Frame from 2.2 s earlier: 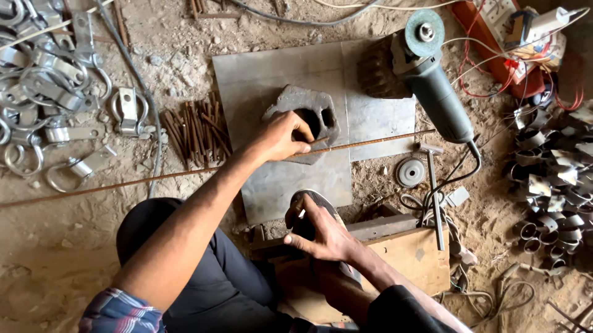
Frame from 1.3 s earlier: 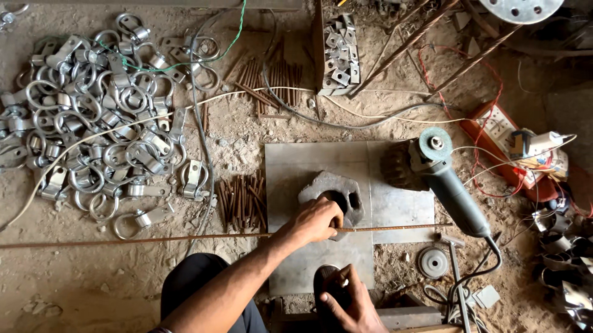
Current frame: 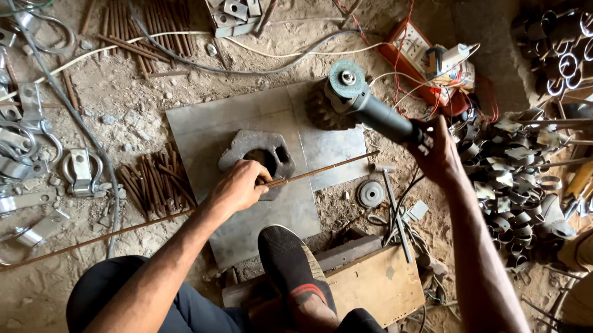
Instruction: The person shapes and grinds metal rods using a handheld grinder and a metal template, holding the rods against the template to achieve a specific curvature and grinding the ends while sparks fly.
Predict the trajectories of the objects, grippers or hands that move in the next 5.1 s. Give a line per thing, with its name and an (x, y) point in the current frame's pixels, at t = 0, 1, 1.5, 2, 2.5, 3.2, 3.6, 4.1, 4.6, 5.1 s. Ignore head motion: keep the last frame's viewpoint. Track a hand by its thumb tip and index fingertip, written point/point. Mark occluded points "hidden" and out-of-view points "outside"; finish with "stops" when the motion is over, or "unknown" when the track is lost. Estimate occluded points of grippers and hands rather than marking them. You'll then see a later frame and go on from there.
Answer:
long rusty metal rod: (195, 210) (191, 207) (191, 208) (203, 207) (209, 206) (205, 205) (191, 209) (193, 203) (189, 206) (188, 206)
short rusty rod piece: (272, 184) (282, 178) stops
small white chalk piece: hidden hidden (315, 211) (318, 214) (318, 210) (343, 195) (265, 203) (246, 209) (249, 206) (250, 201)
left hand: (266, 189)/(268, 179) (278, 183)/(277, 174) (277, 185)/(276, 176) (277, 184)/(275, 175) (276, 185)/(275, 178) (273, 182)/(272, 174) stops
right hand: (403, 144)/(421, 124) (390, 170)/(408, 167) (321, 206)/(331, 195) (323, 209)/(333, 195) (323, 204)/(335, 190) (343, 196)/(343, 181) (272, 208)/(269, 200) (252, 212)/(250, 205) (254, 210)/(250, 202) (254, 206)/(252, 197)

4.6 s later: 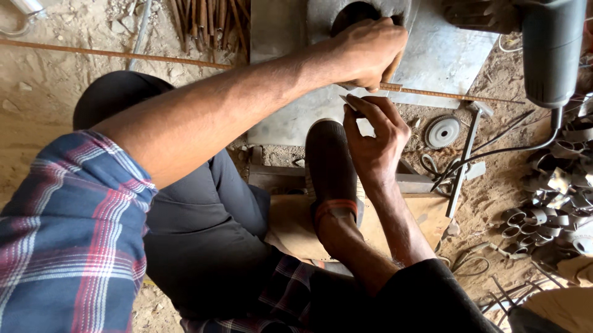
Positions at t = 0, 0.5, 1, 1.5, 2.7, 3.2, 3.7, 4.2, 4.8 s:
long rusty metal rod: (259, 70) (258, 69) (250, 67) (257, 69) (269, 72) (281, 72) (294, 71) (284, 73) (289, 72)
small white chalk piece: (347, 101) (350, 96) (330, 89) (331, 87) (330, 89) (329, 96) hidden hidden hidden
left hand: (372, 86)/(375, 80) (369, 84)/(371, 77) (366, 85)/(368, 73) (367, 75)/(370, 71) (369, 78)/(371, 68) (371, 78)/(370, 59) (368, 73)/(370, 55) (376, 79)/(378, 56) (376, 74)/(379, 54)
right hand: (350, 109)/(351, 97) (351, 104)/(356, 91) (334, 99)/(337, 87) (336, 100)/(339, 86) (335, 103)/(337, 90) (335, 104)/(335, 92) (334, 97)/(334, 87) (333, 100)/(331, 86) (336, 98)/(337, 89)

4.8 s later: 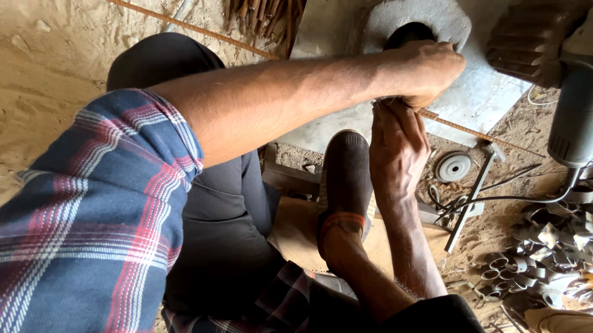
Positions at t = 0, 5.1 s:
right hand: (379, 111)/(383, 103) (362, 105)/(364, 101)

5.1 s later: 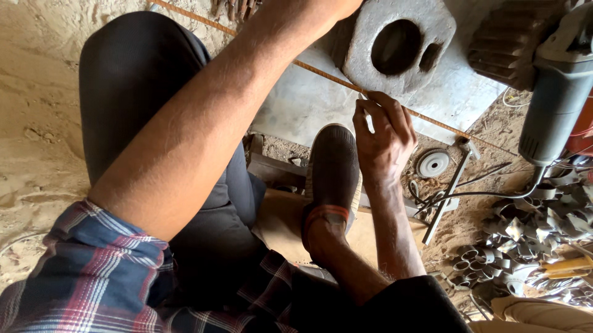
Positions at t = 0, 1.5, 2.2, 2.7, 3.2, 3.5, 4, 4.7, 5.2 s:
long rusty metal rod: (334, 79) (334, 79) (334, 79) (334, 79) (334, 79) (334, 79) (270, 28) (289, 22) (258, 6)
small white chalk piece: (362, 96) (351, 95) (359, 98) (356, 139) (444, 139) (438, 145) (449, 144) (416, 157) (465, 180)
right hand: (362, 105)/(364, 101) (354, 102)/(357, 99) (362, 104)/(364, 102) (358, 144)/(365, 139) (445, 153)/(451, 141) (436, 152)/(442, 140) (446, 148)/(454, 136) (412, 164)/(416, 150) (460, 184)/(475, 175)

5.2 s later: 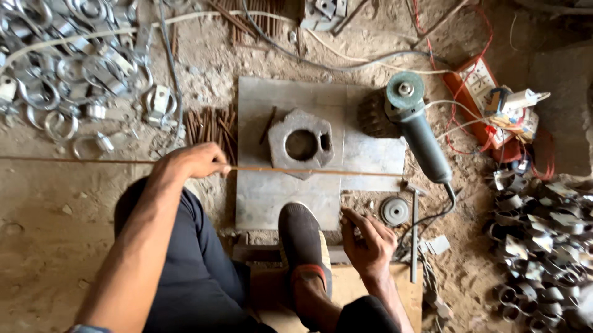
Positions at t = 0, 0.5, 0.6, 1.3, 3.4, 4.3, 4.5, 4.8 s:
long rusty metal rod: (204, 166) (182, 153) (179, 153) (171, 165) (222, 146) stops
angle grinder: (417, 130) (417, 130) (417, 130) hidden (385, 145) (486, 218) (484, 219) (463, 208)
left hand: (231, 171)/(226, 174) (223, 156)/(218, 164) (223, 156)/(217, 163) (252, 159)/(245, 153) unknown
right hand: (347, 218)/(345, 208) (286, 240)/(279, 235) (268, 249)/(264, 243) (286, 242)/(283, 234) (414, 172)/(414, 176) (523, 236)/(469, 210) (525, 242)/(469, 209) (493, 226)/(443, 197)

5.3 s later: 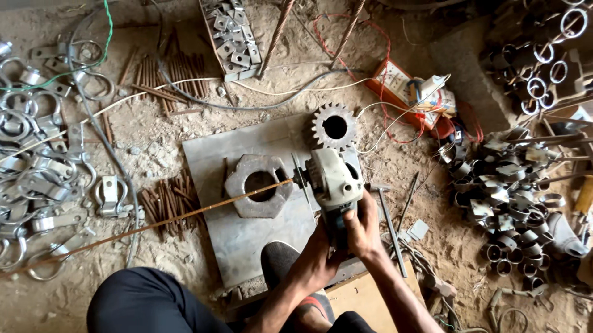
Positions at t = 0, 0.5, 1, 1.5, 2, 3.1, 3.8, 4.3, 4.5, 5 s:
long rusty metal rod: (148, 227) (148, 227) (148, 227) (148, 227) (148, 227) (168, 209) (164, 218) (156, 217) (152, 219) (163, 216)
angle grinder: (336, 199) (354, 196) (353, 192) (363, 187) (364, 195) (355, 196) (339, 194) (337, 195) (344, 194) (358, 191)
left hand: (347, 246)/(342, 210) (350, 248)/(338, 211) (348, 249)/(336, 219) (346, 247)/(339, 223) (219, 218)/(210, 197) (158, 222)/(147, 235) (179, 219)/(166, 236) (185, 215)/(174, 221) (179, 216)/(165, 219) (168, 221)/(156, 222)
right hand: (350, 214)/(346, 189) (374, 210)/(361, 198) (371, 207)/(362, 194) (344, 210)/(357, 198) (346, 222)/(357, 207) (341, 213)/(355, 205) (326, 212)/(339, 201) (325, 214)/(339, 200) (331, 214)/(343, 201) (345, 208)/(356, 200)

